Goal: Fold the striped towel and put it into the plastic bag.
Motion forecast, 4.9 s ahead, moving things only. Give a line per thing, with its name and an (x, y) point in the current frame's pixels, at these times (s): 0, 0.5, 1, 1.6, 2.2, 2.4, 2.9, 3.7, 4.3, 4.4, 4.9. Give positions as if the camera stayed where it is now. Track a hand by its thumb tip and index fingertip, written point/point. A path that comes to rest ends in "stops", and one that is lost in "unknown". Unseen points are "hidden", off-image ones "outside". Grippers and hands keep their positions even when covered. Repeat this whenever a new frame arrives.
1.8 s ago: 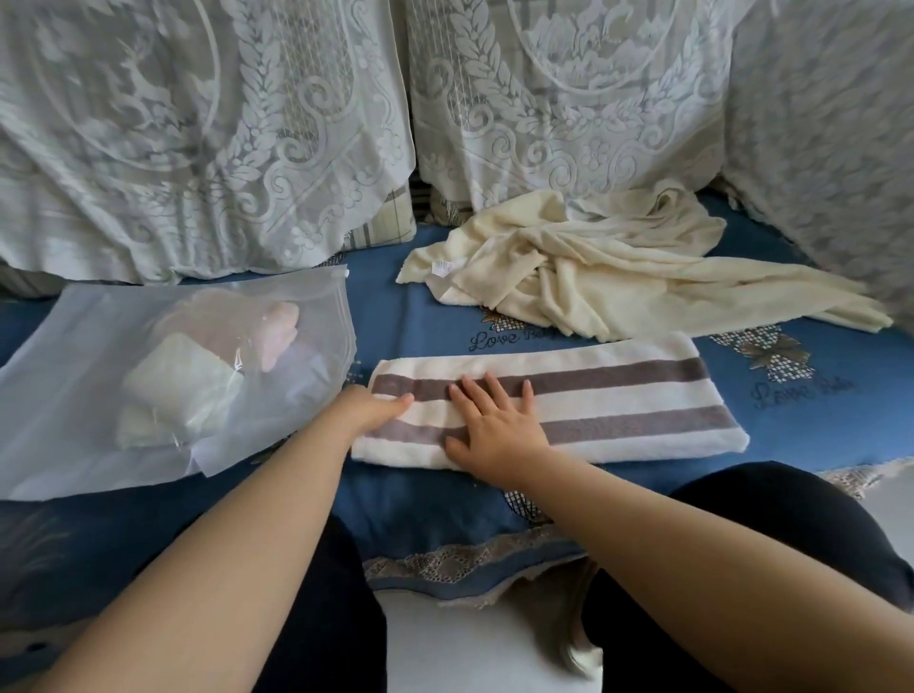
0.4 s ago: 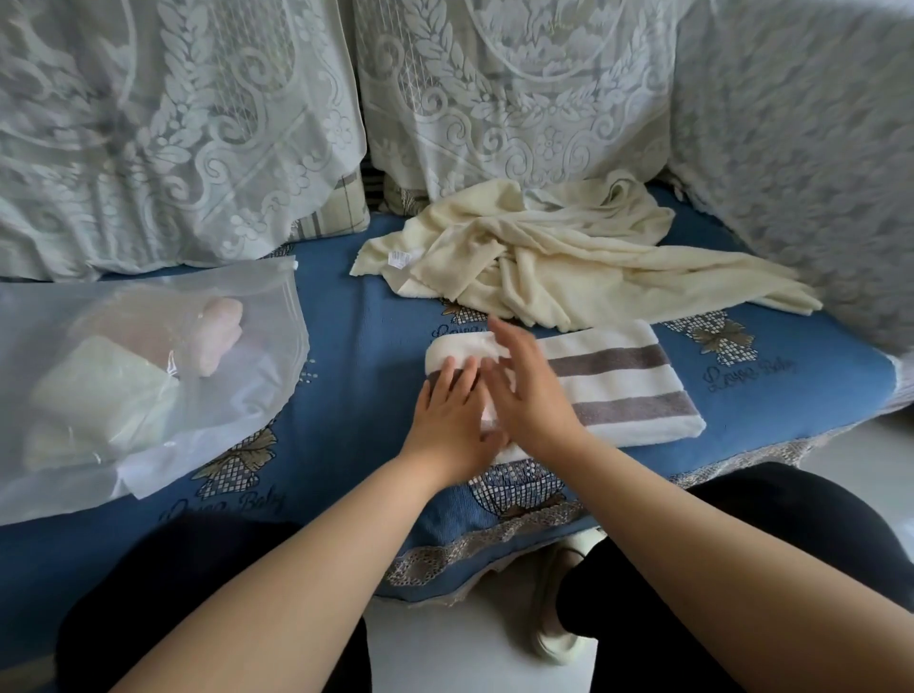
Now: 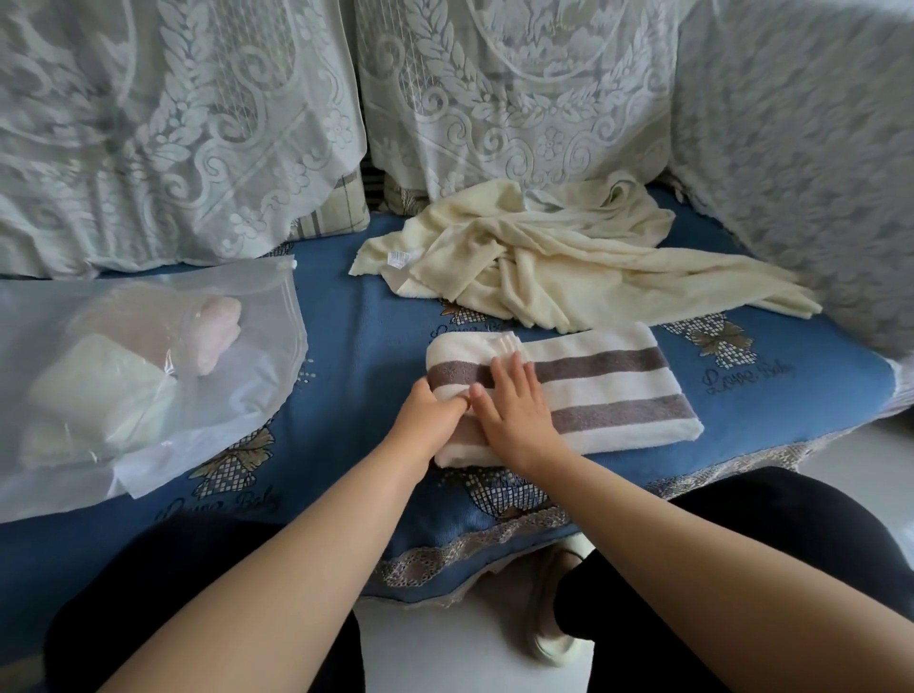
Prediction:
white towel with brown stripes: (564, 393) (561, 395) (573, 383) (599, 373) (527, 386) (478, 379) (426, 395) (331, 386) (313, 353) (297, 348) (236, 361)
translucent plastic zip bag: (129, 380) (129, 380) (129, 380) (129, 380) (129, 380) (129, 380) (129, 380) (129, 380) (129, 380) (129, 380) (95, 397)
left hand: (468, 387)/(437, 376) (447, 397)/(411, 371) (530, 353)/(537, 342) (592, 392)/(538, 360) (514, 406)/(473, 372) (464, 394)/(421, 359) (374, 380)/(400, 398) (292, 377)/(307, 372) (199, 422)/(173, 340) (171, 422)/(150, 337) (140, 374)/(114, 322)
right hand: (473, 383)/(496, 355) (470, 389)/(496, 353) (555, 350)/(573, 334) (621, 355)/(636, 327) (525, 370)/(535, 348) (483, 389)/(489, 338) (394, 449)/(426, 387) (360, 397)/(344, 397) (351, 360)/(341, 357) (334, 355)/(327, 351) (261, 344)/(261, 362)

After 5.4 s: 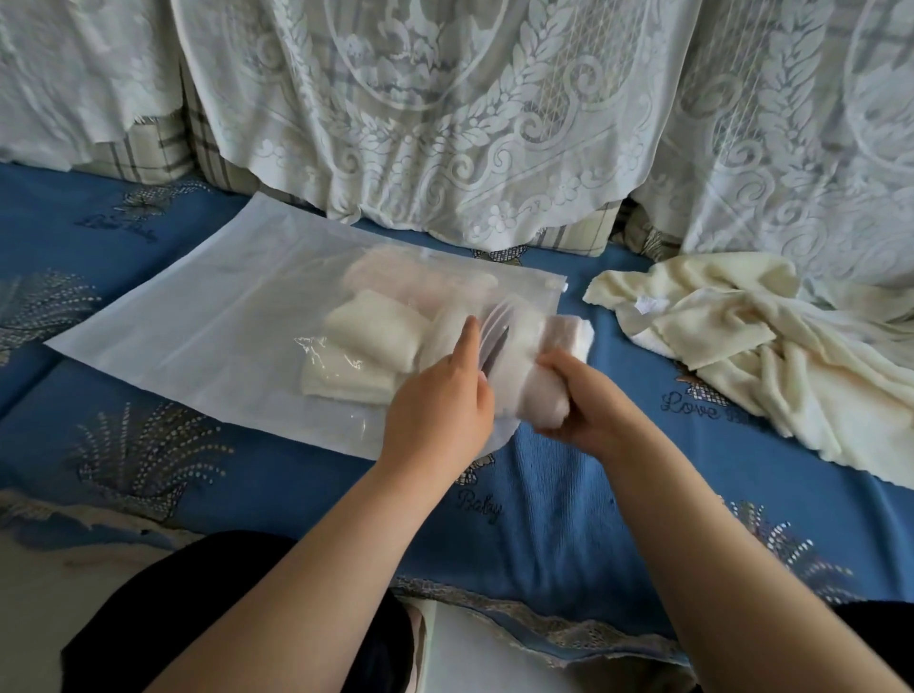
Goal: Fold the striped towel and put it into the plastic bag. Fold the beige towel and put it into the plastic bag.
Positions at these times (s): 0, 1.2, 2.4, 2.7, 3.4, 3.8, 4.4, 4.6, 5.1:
white towel with brown stripes: (511, 360) (441, 346) (400, 352) stops
beige towel with scalloped edges: (807, 380) (807, 380) (807, 380) (827, 417) (816, 470) (791, 458) (783, 451) (730, 423) (691, 494)
translucent plastic zip bag: (314, 326) (311, 335) (343, 338) stops
left hand: (472, 362)/(464, 301) (485, 384)/(476, 308) (617, 329)/(625, 310) (658, 351)/(669, 350) (744, 377)/(723, 347) (703, 414)/(735, 410) (699, 376)/(685, 387) (626, 328)/(621, 333) (779, 482)/(759, 455)
right hand: (533, 357)/(522, 369) (484, 373)/(477, 359) (691, 377)/(686, 364) (737, 376)/(742, 328) (761, 340)/(727, 380) (748, 460)/(757, 465) (794, 418)/(818, 414) (817, 437)/(863, 442) (774, 442)/(784, 450)

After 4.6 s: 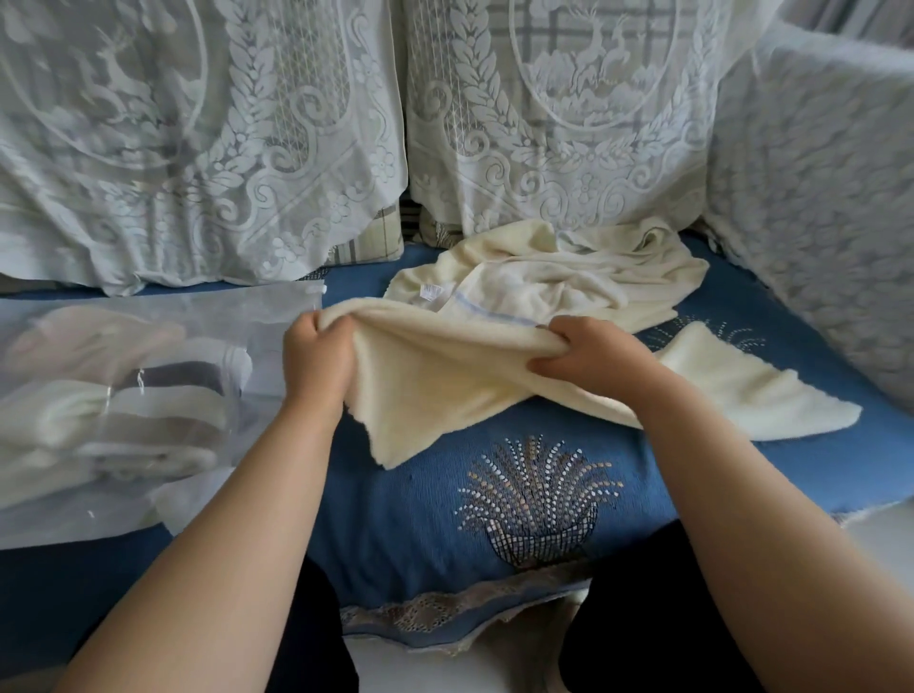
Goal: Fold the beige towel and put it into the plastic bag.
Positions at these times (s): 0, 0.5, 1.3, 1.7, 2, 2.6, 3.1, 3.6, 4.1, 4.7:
beige towel with scalloped edges: (571, 369) (558, 440) (510, 383) (494, 417) (497, 419) (491, 426) (490, 429) (487, 433) (499, 445) (516, 472)
left hand: (347, 322)/(349, 326) (487, 412)/(470, 396) (380, 315)/(356, 290) (421, 365)/(471, 347) (463, 349)/(449, 344) (458, 376)/(453, 370) (470, 338)/(477, 349) (464, 345)/(452, 348) (478, 356)/(445, 374) (532, 342)/(400, 384)
right hand: (524, 364)/(556, 357) (475, 381)/(488, 385) (582, 291)/(567, 303) (477, 357)/(456, 331) (539, 337)/(533, 350) (488, 344)/(478, 339) (468, 335)/(496, 362) (465, 348)/(469, 367) (469, 335)/(472, 362) (677, 232)/(654, 284)

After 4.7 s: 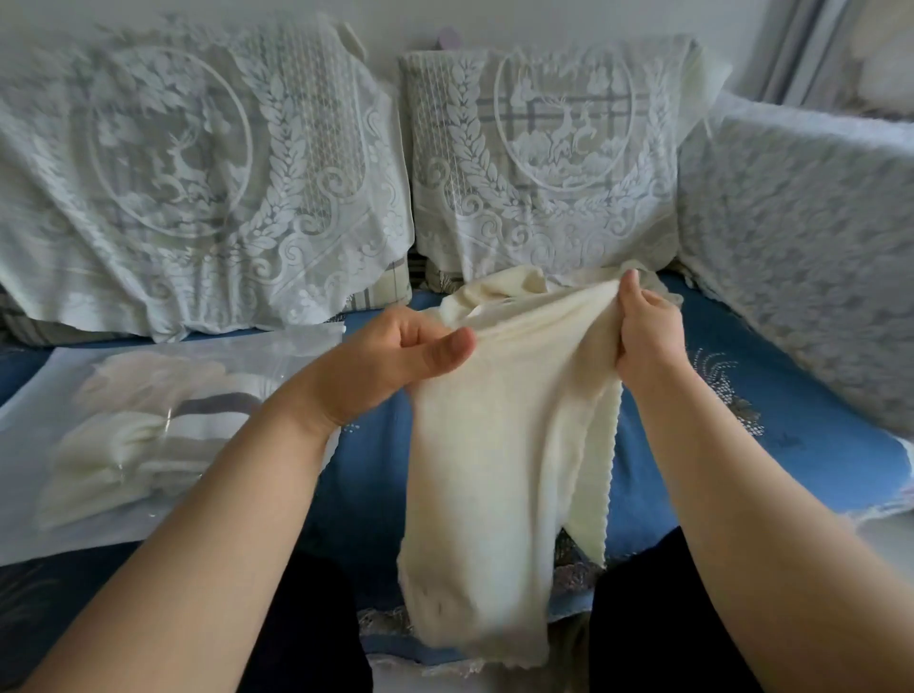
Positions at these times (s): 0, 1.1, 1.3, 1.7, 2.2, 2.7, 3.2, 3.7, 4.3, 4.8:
beige towel with scalloped edges: (500, 457) (515, 459) (505, 468) (516, 398) (472, 358) (491, 385) (491, 476) (493, 478) (490, 474) (493, 468)
left hand: (484, 334)/(407, 379) (450, 363)/(393, 369) (449, 326)/(398, 349) (321, 304)/(313, 281) (336, 248)/(336, 242) (360, 450)/(355, 453) (399, 426)/(380, 424) (399, 363)/(404, 364) (388, 360)/(385, 349) (415, 393)/(411, 359)
right hand: (622, 270)/(607, 310) (655, 287)/(640, 317) (657, 289)/(651, 336) (717, 243)/(701, 284) (646, 207)/(625, 221) (611, 390)/(623, 412) (594, 417)/(612, 438) (569, 376)/(582, 374) (567, 356)/(574, 348) (558, 375)/(570, 342)

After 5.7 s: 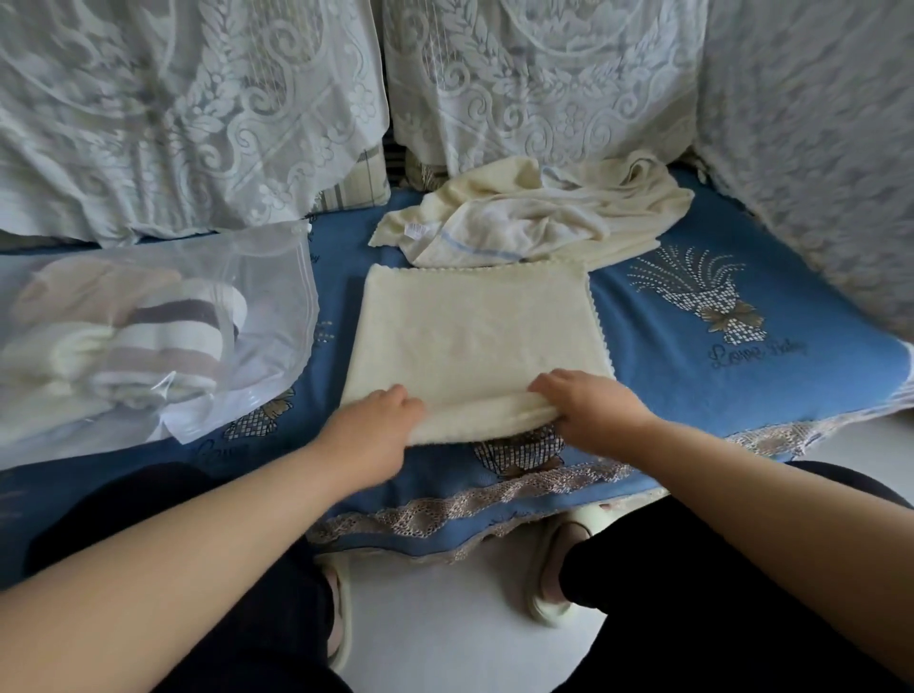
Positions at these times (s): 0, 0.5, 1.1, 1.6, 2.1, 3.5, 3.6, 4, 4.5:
beige towel with scalloped edges: (478, 350) (479, 333) (476, 329) (477, 317) (478, 322) (422, 277) (422, 284) (420, 299) (406, 300)
left hand: (387, 433)/(414, 409) (371, 334)/(352, 319) (462, 396)/(459, 339) (365, 360)/(375, 358) (373, 313)/(349, 294) (427, 278)/(453, 279) (429, 280)/(443, 285) (398, 301)/(430, 290) (384, 265)/(393, 282)
right hand: (560, 415)/(530, 391) (569, 325)/(567, 313) (447, 371)/(457, 325) (591, 345)/(580, 351) (574, 280)/(590, 282) (422, 283)/(434, 272) (432, 283)/(444, 257) (394, 357)/(400, 277) (398, 338)/(407, 286)

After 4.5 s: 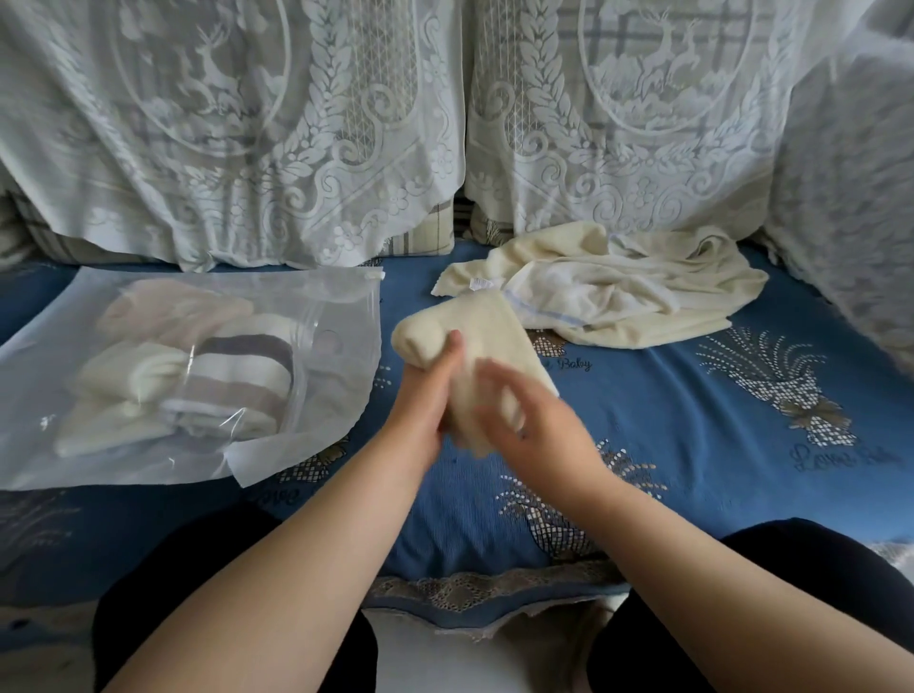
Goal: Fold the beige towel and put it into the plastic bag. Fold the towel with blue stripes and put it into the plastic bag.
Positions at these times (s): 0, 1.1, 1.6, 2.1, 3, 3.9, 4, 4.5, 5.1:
beige towel with scalloped edges: (478, 361) (375, 360) (312, 363) (262, 374) stops
white towel with blue stripes: (597, 290) (597, 290) (597, 290) (597, 290) (598, 288) (594, 354) (576, 349) (555, 386) (517, 389)
translucent plastic zip bag: (199, 374) (149, 372) (148, 379) (125, 375) (190, 374) stops
left hand: (467, 329)/(468, 342) (276, 388)/(269, 313) (297, 408)/(301, 329) (302, 367)/(328, 355) (432, 317)/(456, 323) (470, 374)/(473, 373) (437, 342)/(434, 345) (497, 390)/(496, 299) (373, 274)/(384, 282)
right hand: (476, 407)/(488, 353) (380, 355)/(371, 362) (331, 363)/(342, 368) (319, 375)/(309, 369) (540, 322)/(538, 311) (495, 382)/(500, 365) (490, 360)/(520, 361) (509, 371)/(544, 398) (564, 406)/(609, 408)

